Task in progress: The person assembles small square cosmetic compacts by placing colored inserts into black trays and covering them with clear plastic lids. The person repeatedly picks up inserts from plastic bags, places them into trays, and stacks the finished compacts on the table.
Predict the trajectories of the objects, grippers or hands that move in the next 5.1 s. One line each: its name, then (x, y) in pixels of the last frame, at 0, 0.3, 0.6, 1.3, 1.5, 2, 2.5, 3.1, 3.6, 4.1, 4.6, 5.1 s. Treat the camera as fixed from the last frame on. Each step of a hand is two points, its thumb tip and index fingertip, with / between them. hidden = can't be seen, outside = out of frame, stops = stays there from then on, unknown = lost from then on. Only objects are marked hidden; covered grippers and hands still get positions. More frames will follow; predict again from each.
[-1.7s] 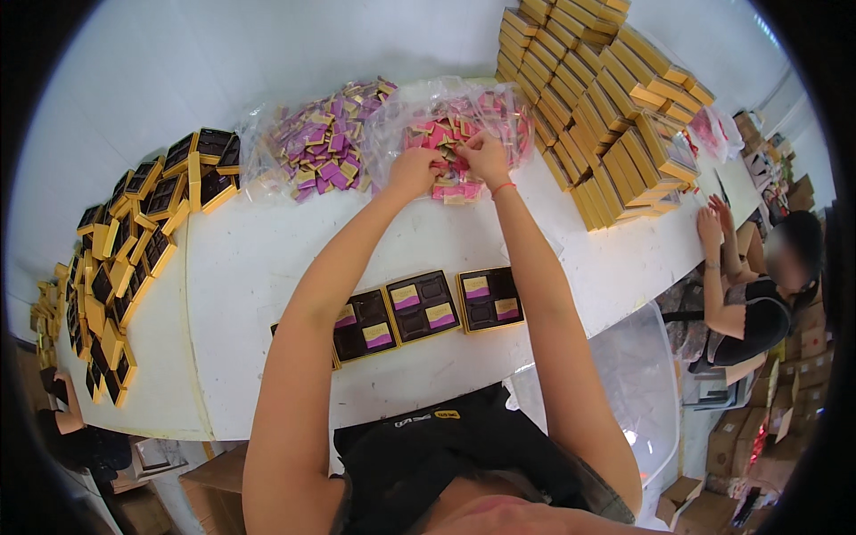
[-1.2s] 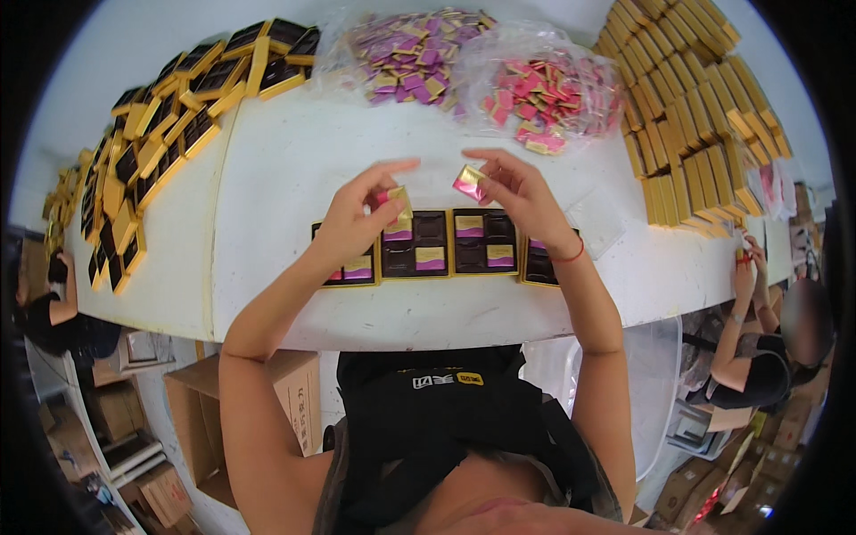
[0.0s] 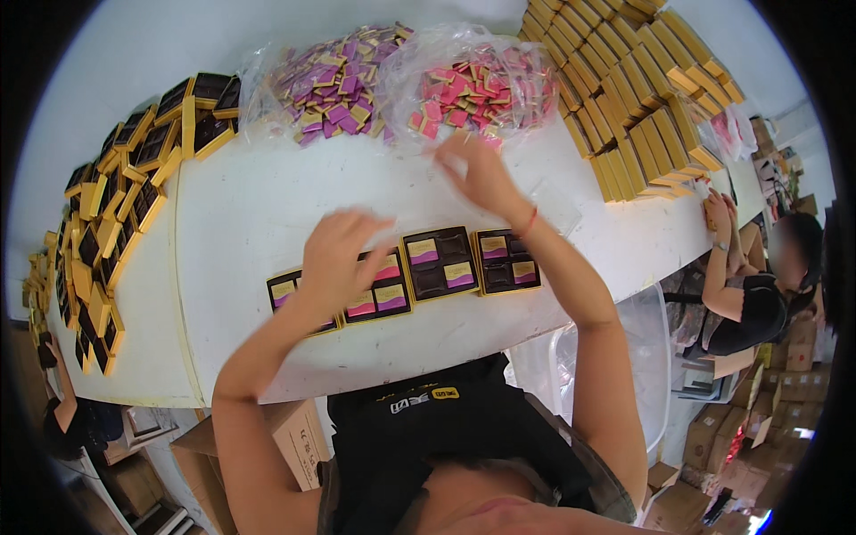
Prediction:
pink and gold insert: hidden hidden (420, 127) (438, 259) (432, 274) hidden hidden hidden (425, 282) stops
pink and gold insert: hidden hidden hidden (493, 218) (487, 233) (472, 243) (452, 244) stops
pink and gold insert: hidden hidden hidden hidden hidden hidden hidden hidden hidden hidden (469, 203) (493, 272)
pink and gold insert: hidden hidden hidden hidden hidden hidden hidden hidden hidden hidden (529, 225) (512, 245)
left hand: (388, 241)/(384, 225) (423, 137)/(424, 123) (418, 143)/(413, 132) (423, 263)/(413, 267) (421, 290)/(420, 285) (421, 316)/(444, 281) (412, 312)/(435, 281) (415, 309)/(439, 285) (440, 106)/(446, 100) (444, 83)/(442, 71) (468, 207)/(477, 185) (488, 274)/(485, 263)
right hand: (437, 168)/(427, 160) (460, 115)/(466, 108) (447, 123)/(456, 115) (508, 214)/(490, 198) (491, 238)/(479, 222) (479, 248)/(465, 240) (462, 246)/(454, 227) (467, 255)/(456, 250) (472, 123)/(474, 116) (452, 127)/(466, 117) (536, 228)/(533, 228) (520, 247)/(516, 231)

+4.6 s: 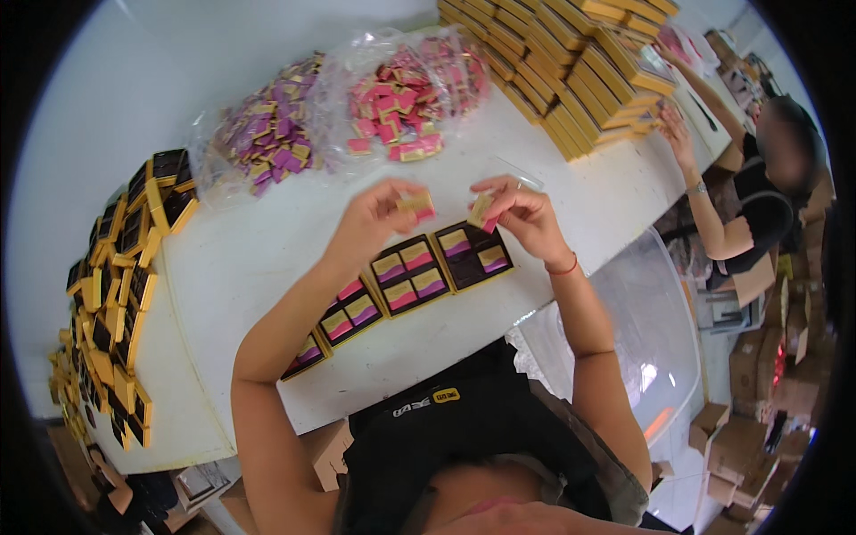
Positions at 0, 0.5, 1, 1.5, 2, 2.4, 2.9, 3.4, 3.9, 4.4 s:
black and gold tray: (473, 253) (473, 253) (473, 253) (473, 253) (484, 244) (487, 241) (496, 241) (497, 233) stops
pink and gold insert: (416, 207) (462, 267) (474, 282) (476, 288) (474, 259) (479, 255) (487, 258) (493, 245) stops
pink and gold insert: (483, 211) (476, 235) (481, 248) (488, 251) (495, 226) (497, 225) (503, 224) (508, 216) stops
clear plastic lid: (512, 183) (512, 183) (512, 183) (512, 183) (531, 196) (529, 239) (496, 241) (497, 232) stops
left hand: (415, 212)/(419, 187) (458, 270)/(452, 259) (463, 311)/(467, 280) (465, 322)/(469, 279) (464, 280)/(463, 208) (467, 281)/(464, 192) (475, 288)/(458, 193) (461, 278)/(460, 209) (417, 277)/(410, 213) (350, 319)/(324, 272)
right hand: (491, 212)/(485, 213) (485, 235)/(475, 220) (493, 248)/(485, 238) (514, 243)/(508, 204) (545, 239)/(525, 192) (575, 201)/(564, 194) (504, 203)/(504, 200) (629, 294)/(633, 290) (578, 403)/(603, 393) (584, 425)/(599, 409)

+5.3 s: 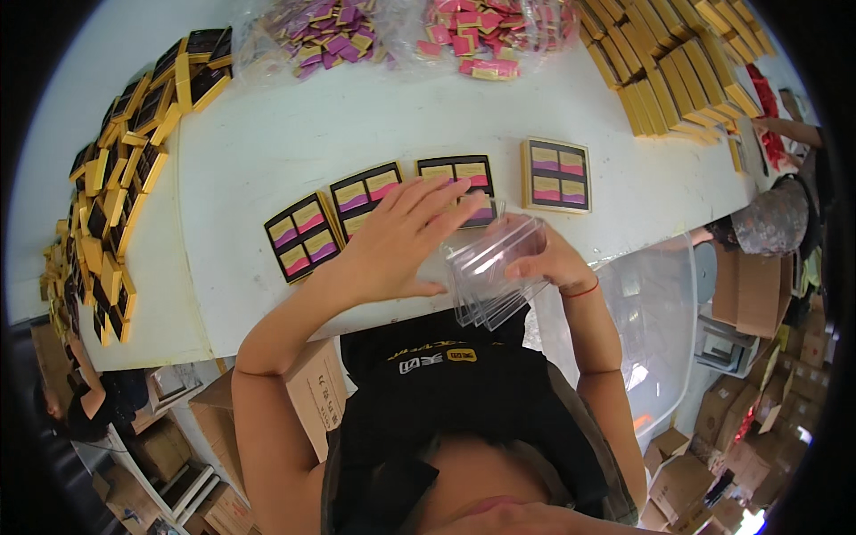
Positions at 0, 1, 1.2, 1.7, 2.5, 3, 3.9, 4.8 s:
black and gold tray: (366, 197) (366, 197) (366, 197) (366, 197) (359, 212) (380, 198) stops
black and gold tray: (456, 189) (460, 191) (482, 162) stops
pink and gold insert: hidden (443, 214) (452, 204) (471, 180) stops
pink and gold insert: (471, 174) (467, 172) (495, 145) stops
stack of clear plastic lids: (495, 267) (580, 263) (544, 250) (480, 278) (510, 269) (470, 260) (447, 248) hidden
clear plastic lid: hidden (462, 191) (482, 161) stops
clear plastic lid: hidden hidden hidden (393, 285) (359, 213) (380, 198) stops
left hand: (440, 283)/(477, 196) (455, 244)/(457, 159) (494, 277)/(515, 164) (396, 322)/(405, 242) (341, 261)/(326, 187) (389, 303)/(379, 187) (286, 294)/(257, 227) (253, 249)/(267, 260)
right hand: (506, 273)/(491, 235) (608, 267)/(593, 228) (577, 248)/(556, 211) (519, 244)/(476, 224) (557, 245)/(527, 221) (506, 230)/(476, 215) (456, 259)/(466, 222) (310, 276)/(263, 205)

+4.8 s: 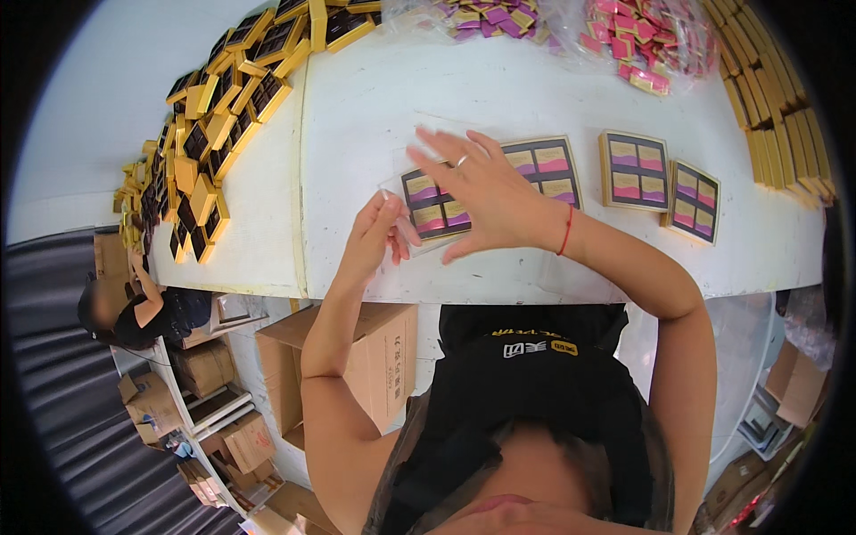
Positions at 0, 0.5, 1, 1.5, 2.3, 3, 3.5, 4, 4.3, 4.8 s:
black and gold tray: (439, 201) (433, 194) (526, 179) (555, 167) (574, 168) (759, 266) (803, 279) hidden hidden hidden
black and gold tray: (539, 174) (539, 174) (580, 161) (649, 109) (675, 130) (762, 229) (814, 261) hidden hidden hidden
black and gold tray: (634, 171) (634, 171) (634, 171) (640, 129) (667, 147) (760, 244) (809, 268) hidden hidden hidden
black and gold tray: (691, 202) (691, 202) (691, 202) (691, 202) (654, 156) (752, 247) (802, 269) (814, 166) hidden hidden
pink and gold insert: (527, 197) (527, 197) (586, 155) (638, 118) (665, 156) hidden hidden hidden hidden hidden
clear plastic lid: (539, 174) (539, 174) (597, 139) (650, 109) (677, 130) (765, 229) (817, 263) hidden hidden hidden
clear plastic lid: (421, 207) (432, 194) (526, 179) (555, 167) (574, 168) hidden hidden hidden hidden hidden
clear plastic lid: (660, 202) (698, 180) stops
left hand: (392, 194)/(401, 209) (410, 220)/(394, 189) (449, 195)/(444, 160) (505, 169)/(505, 142) (501, 162)/(532, 145) (762, 210)/(759, 213) (820, 242)/(813, 239) (764, 286)/(785, 253) (598, 141)/(602, 118) (323, 38)/(300, 31)
right hand: (449, 236)/(419, 152) (446, 236)/(429, 157) (549, 224)/(523, 127) (646, 164)/(644, 76) (670, 203)/(691, 89) (772, 263)/(772, 252) (822, 285)/(817, 274) unknown

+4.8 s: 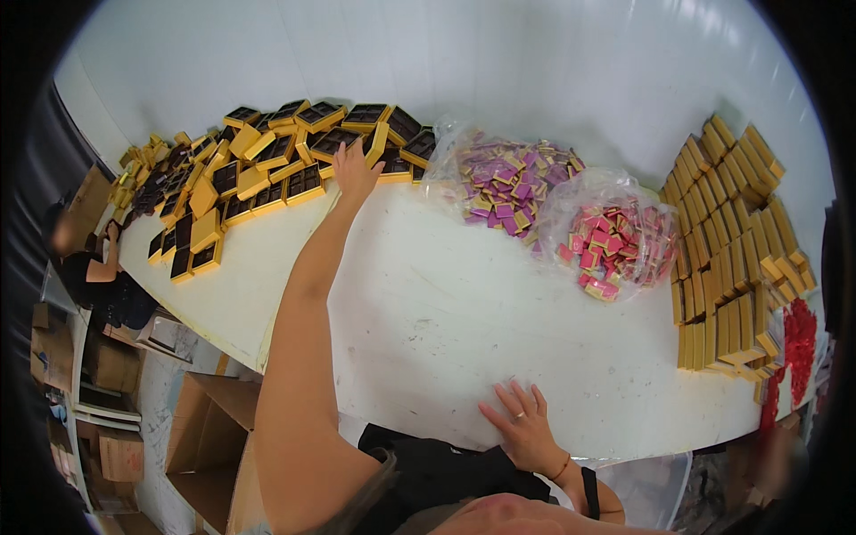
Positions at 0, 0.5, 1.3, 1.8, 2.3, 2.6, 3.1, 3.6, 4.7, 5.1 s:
black and gold tray: (376, 143) (455, 327) (499, 346) (526, 356) (526, 356) (526, 356) (526, 356) (545, 361) (598, 371) (598, 371)
black and gold tray: (332, 144) (332, 144) (421, 318) (549, 357) stops
black and gold tray: (393, 165) (393, 165) (393, 165) (393, 165) (357, 313) (489, 357) stops
black and gold tray: hidden hidden (330, 160) (330, 160) (330, 160) (330, 160) (342, 204) (377, 307) (418, 343) (433, 332)
left hand: (374, 161)/(361, 144) (462, 360)/(465, 351) (417, 351)/(424, 318) (392, 194)/(383, 174) (362, 348)/(345, 336) (395, 257)/(380, 224) (349, 233)/(349, 223) (400, 363)/(405, 324) (410, 379)/(400, 322) (441, 370)/(415, 306)
right hand: (491, 447)/(494, 401) (591, 379)/(614, 346) (505, 384)/(510, 341) (538, 373)/(560, 337) (512, 398)/(530, 351) (513, 395)/(531, 348) (519, 387)/(540, 343) (521, 397)/(537, 352) (605, 249)/(609, 246) (444, 303)/(444, 297)

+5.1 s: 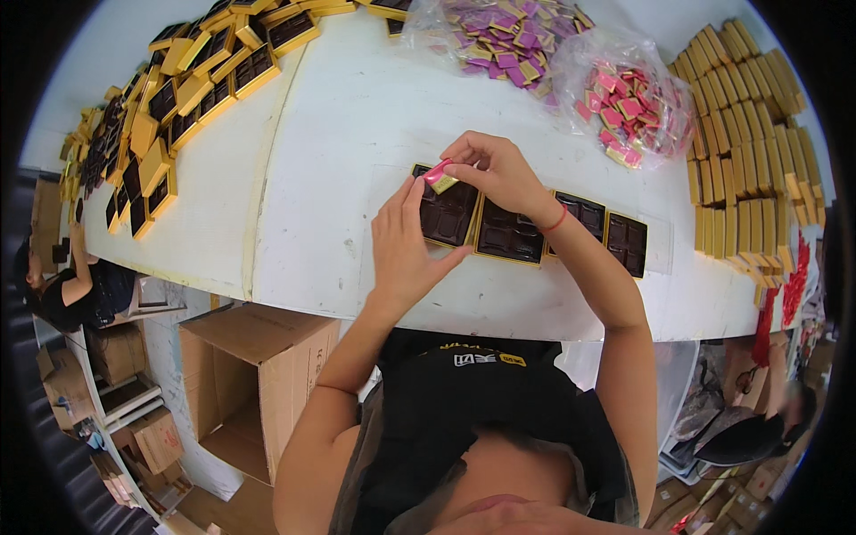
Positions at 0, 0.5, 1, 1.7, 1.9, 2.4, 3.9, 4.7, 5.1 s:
black and gold tray: (445, 207) (427, 222) (444, 226) stops
pink and gold insert: (441, 175) (426, 200) (452, 203) stops
pink and gold insert: hidden hidden hidden hidden hidden (554, 159) (413, 236) stops
pink and gold insert: hidden hidden hidden hidden (603, 154) (612, 144) (479, 229) stops
purple and gold insert: hidden hidden (519, 77) (502, 96) (502, 96) (502, 96) (502, 96) hidden hidden
pink and gold insert: hidden hidden hidden hidden hidden hidden hidden (573, 101) (594, 119)
pink and gold inserts: hidden hidden hidden hidden hidden hidden hidden (595, 121) (631, 163)
left hand: (456, 250)/(415, 179) (412, 262)/(407, 181) (432, 260)/(445, 203) (602, 131)/(604, 126) (593, 143)/(596, 134) (538, 158)/(538, 165) (423, 244)/(430, 221) (573, 107)/(574, 91) (585, 108)/(585, 107)
right hand: (450, 170)/(449, 163) (435, 203)/(436, 194) (521, 85)/(523, 84) (621, 149)/(619, 148) (607, 162)/(611, 163) (613, 137)/(611, 142) (494, 234)/(491, 229) (589, 124)/(593, 117) (641, 165)/(630, 142)

